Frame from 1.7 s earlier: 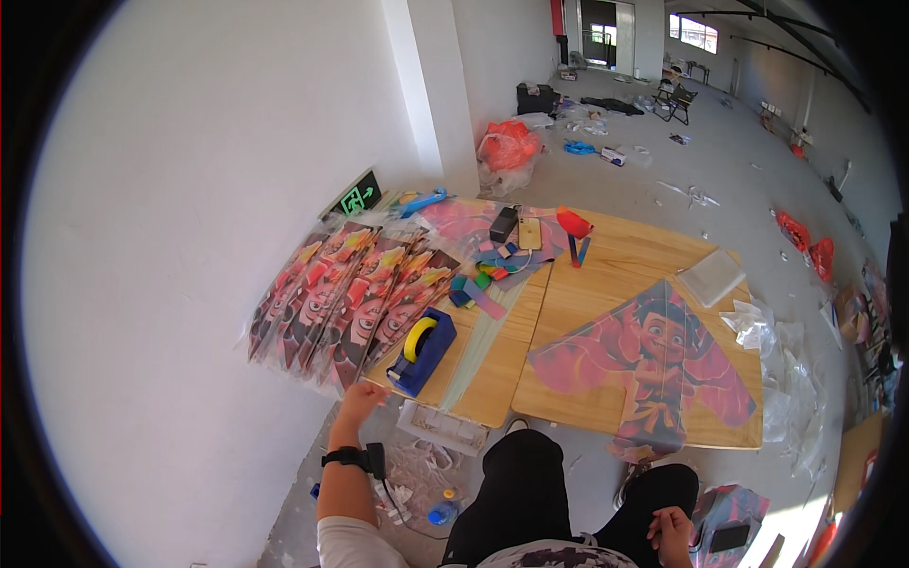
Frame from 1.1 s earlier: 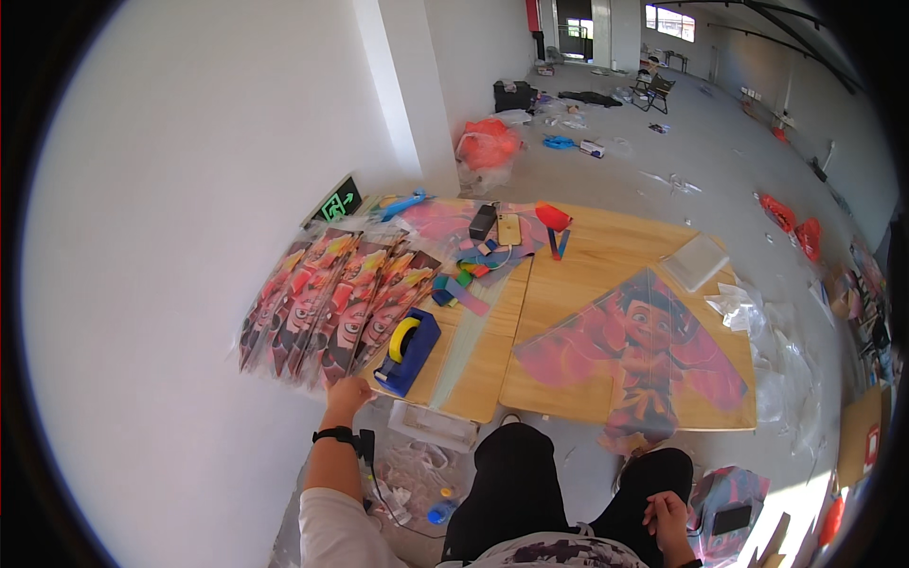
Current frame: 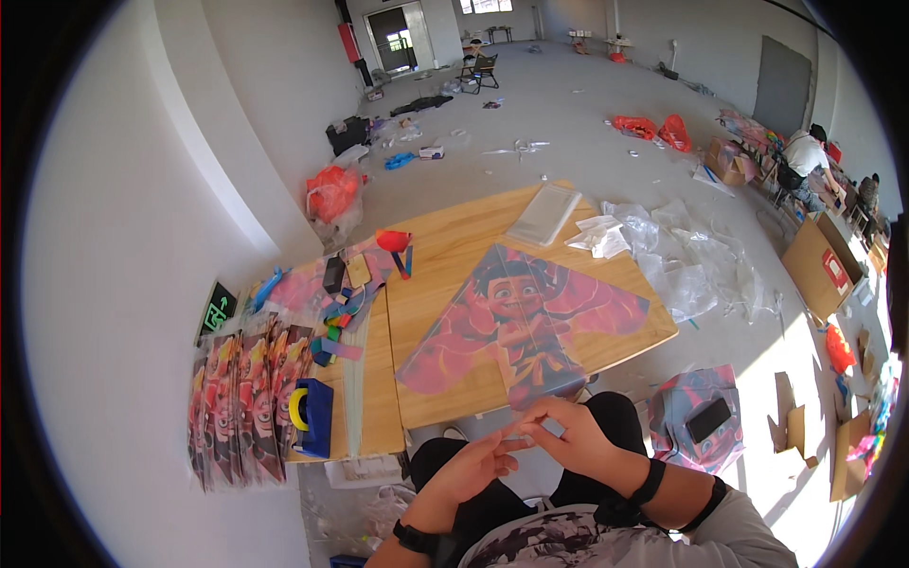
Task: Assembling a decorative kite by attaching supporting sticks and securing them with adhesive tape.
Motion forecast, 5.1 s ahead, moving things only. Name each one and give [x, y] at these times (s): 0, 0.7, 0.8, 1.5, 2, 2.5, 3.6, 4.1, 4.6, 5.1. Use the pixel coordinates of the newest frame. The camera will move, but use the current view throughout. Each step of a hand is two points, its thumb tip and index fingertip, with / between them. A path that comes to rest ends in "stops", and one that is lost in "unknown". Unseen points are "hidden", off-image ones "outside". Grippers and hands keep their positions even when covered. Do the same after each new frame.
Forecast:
small piece of clear tape: [520, 433] [509, 414] [504, 404] [476, 341] [461, 313] [460, 317] [460, 316] hidden hidden hidden
left hand: [495, 434]/[519, 427] [504, 418]/[497, 414] [497, 410]/[490, 407] [467, 339]/[462, 335] [450, 313]/[445, 311] [453, 318]/[446, 322] [450, 316]/[444, 316] [461, 333]/[463, 316] [427, 351]/[420, 349] [417, 381]/[405, 378]
right hand: [525, 429]/[527, 423] [516, 425]/[515, 417] [512, 417]/[512, 411] [486, 348]/[489, 335] [469, 325]/[477, 318] [466, 323]/[477, 318] [468, 323]/[480, 317] [476, 348]/[479, 347] [589, 417]/[589, 413] [597, 418]/[596, 414]

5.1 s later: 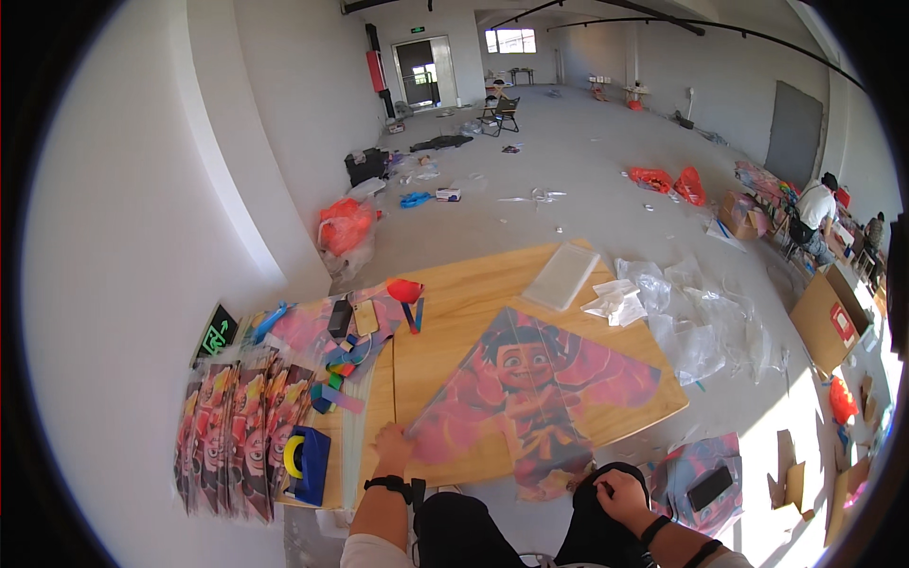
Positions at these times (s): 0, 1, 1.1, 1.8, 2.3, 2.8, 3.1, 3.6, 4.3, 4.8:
pink cartoon kite sheet: [531, 392] [503, 401] stops
left hand: [414, 438]/[402, 434] [356, 459]/[346, 451] [353, 470]/[344, 462] [294, 511]/[291, 505] [292, 491]/[289, 485] [305, 489]/[301, 489] [306, 527]/[305, 527] outside/[373, 567] [456, 540]/[453, 529] [361, 517]/[360, 513]
right hand: [599, 488]/[598, 485] [611, 487]/[610, 485] [611, 487]/[611, 485] [619, 480]/[619, 479] [619, 481]/[618, 477] [606, 480]/[608, 476] [598, 484]/[600, 479] [575, 496]/[573, 490] [607, 502]/[598, 505] [614, 502]/[609, 503]

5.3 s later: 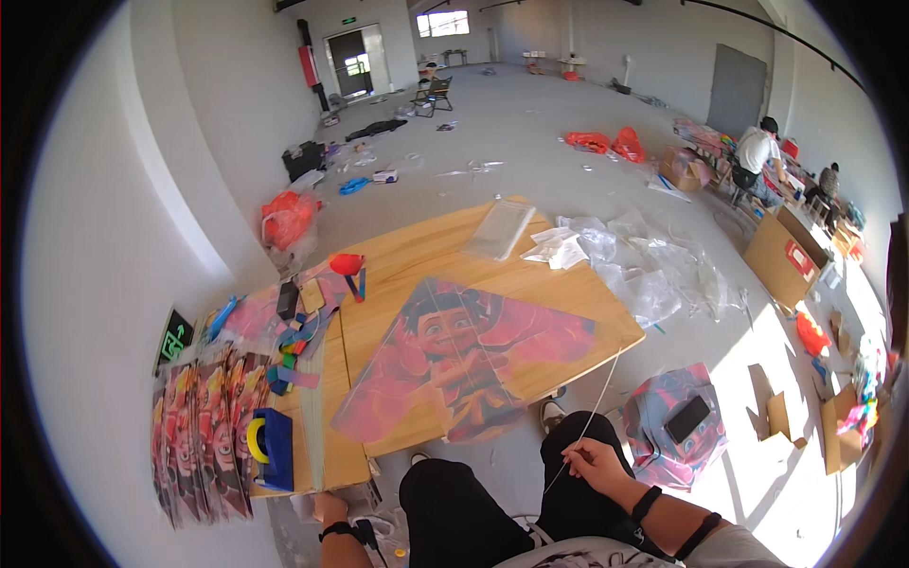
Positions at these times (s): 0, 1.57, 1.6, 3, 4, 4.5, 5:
thin white kite stick: [584, 432] [748, 425] [748, 426] [689, 414] [573, 498] [546, 422] [503, 327]
left hand: [338, 504]/[328, 497] [524, 522]/[519, 511] [527, 524]/[521, 512] [526, 539]/[527, 532] [540, 529]/[547, 520] [501, 425]/[507, 421] [480, 323]/[479, 332]
right hand: [569, 455]/[564, 456] [714, 450]/[706, 448] [710, 454]/[701, 453] [648, 473]/[633, 474] [561, 509]/[565, 506] [514, 422]/[520, 423] [501, 359]/[498, 352]

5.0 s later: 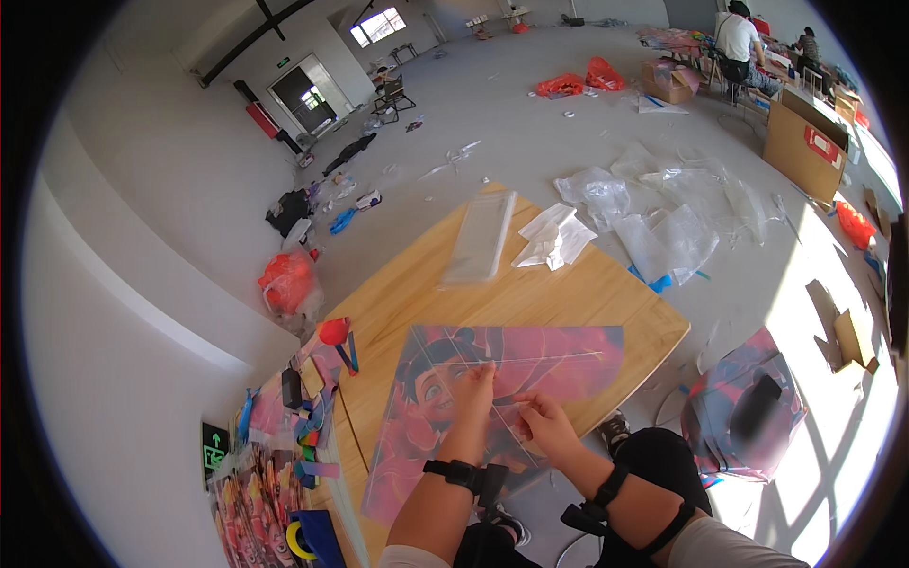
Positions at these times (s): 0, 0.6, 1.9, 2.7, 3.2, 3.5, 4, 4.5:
thin white kite stick: [520, 359] [534, 352] [543, 335] stops
left hand: [491, 364]/[494, 372] [518, 378]/[506, 356] [528, 365]/[516, 338] [524, 363]/[502, 338] stops
right hand: [520, 409]/[517, 398] [565, 385]/[563, 371] [582, 377]/[588, 342] [581, 377]/[587, 342] [580, 378]/[586, 345] stops

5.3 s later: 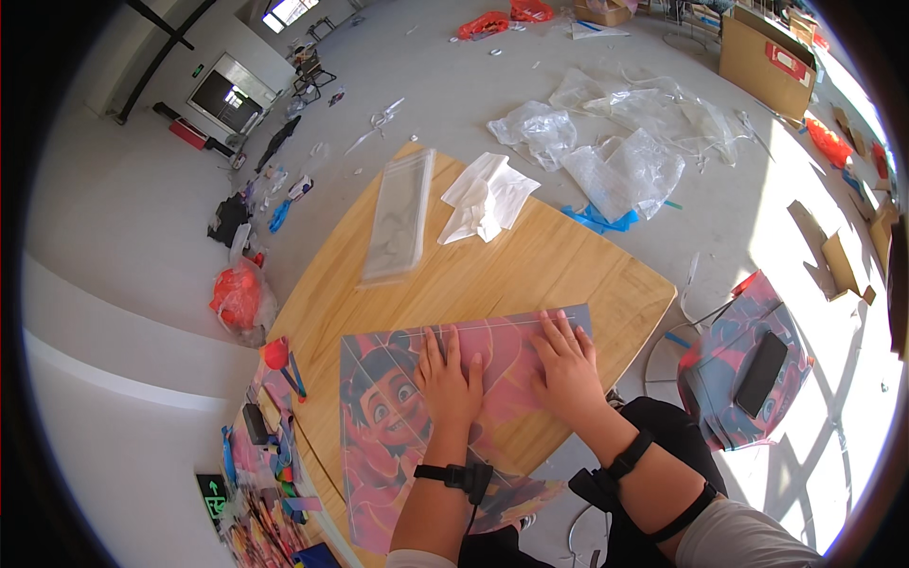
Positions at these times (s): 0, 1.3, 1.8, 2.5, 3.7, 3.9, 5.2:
thin white kite stick: [490, 325] [489, 325] [491, 325] [491, 324] [386, 535] [386, 535] hidden
left hand: [478, 358]/[450, 329] [478, 359]/[450, 330] [477, 357]/[450, 329] [475, 358]/[449, 328] outside outside [314, 566]/[342, 564]

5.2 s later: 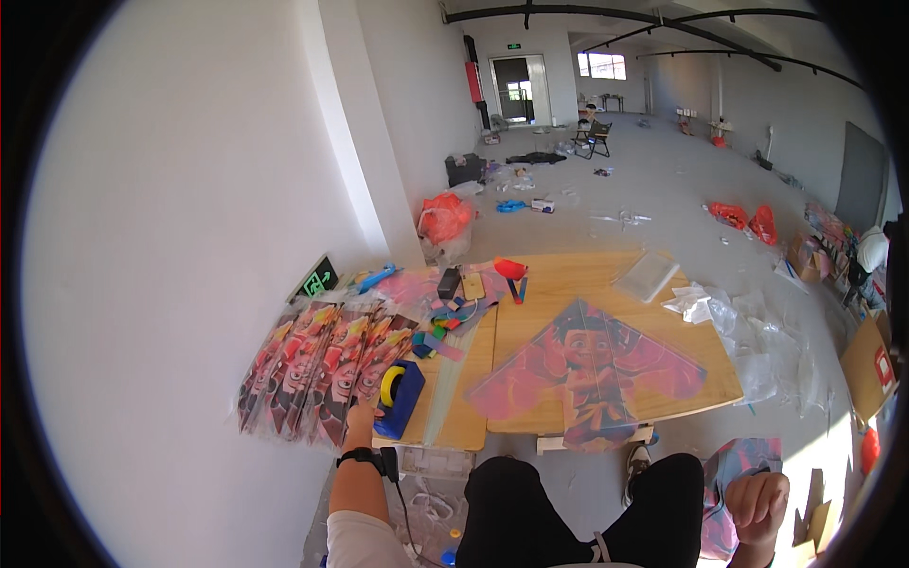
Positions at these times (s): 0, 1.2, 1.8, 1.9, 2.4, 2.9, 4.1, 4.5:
small piece of clear tape: hidden hidden hidden hidden [390, 433] [380, 433] [650, 428] [652, 437]
left hand: [363, 389]/[379, 412] [308, 533]/[337, 547] [327, 543]/[332, 549] [332, 544]/[336, 549] [325, 549]/[328, 555] [377, 567]/[377, 565] [657, 437]/[663, 406] [647, 435]/[654, 426]
right hand: [783, 495]/[758, 521] [407, 444]/[405, 448] [388, 424]/[391, 432] [388, 423]/[392, 431] [386, 425]/[391, 432] [385, 425]/[383, 430] [689, 439]/[661, 427] [656, 431]/[635, 425]

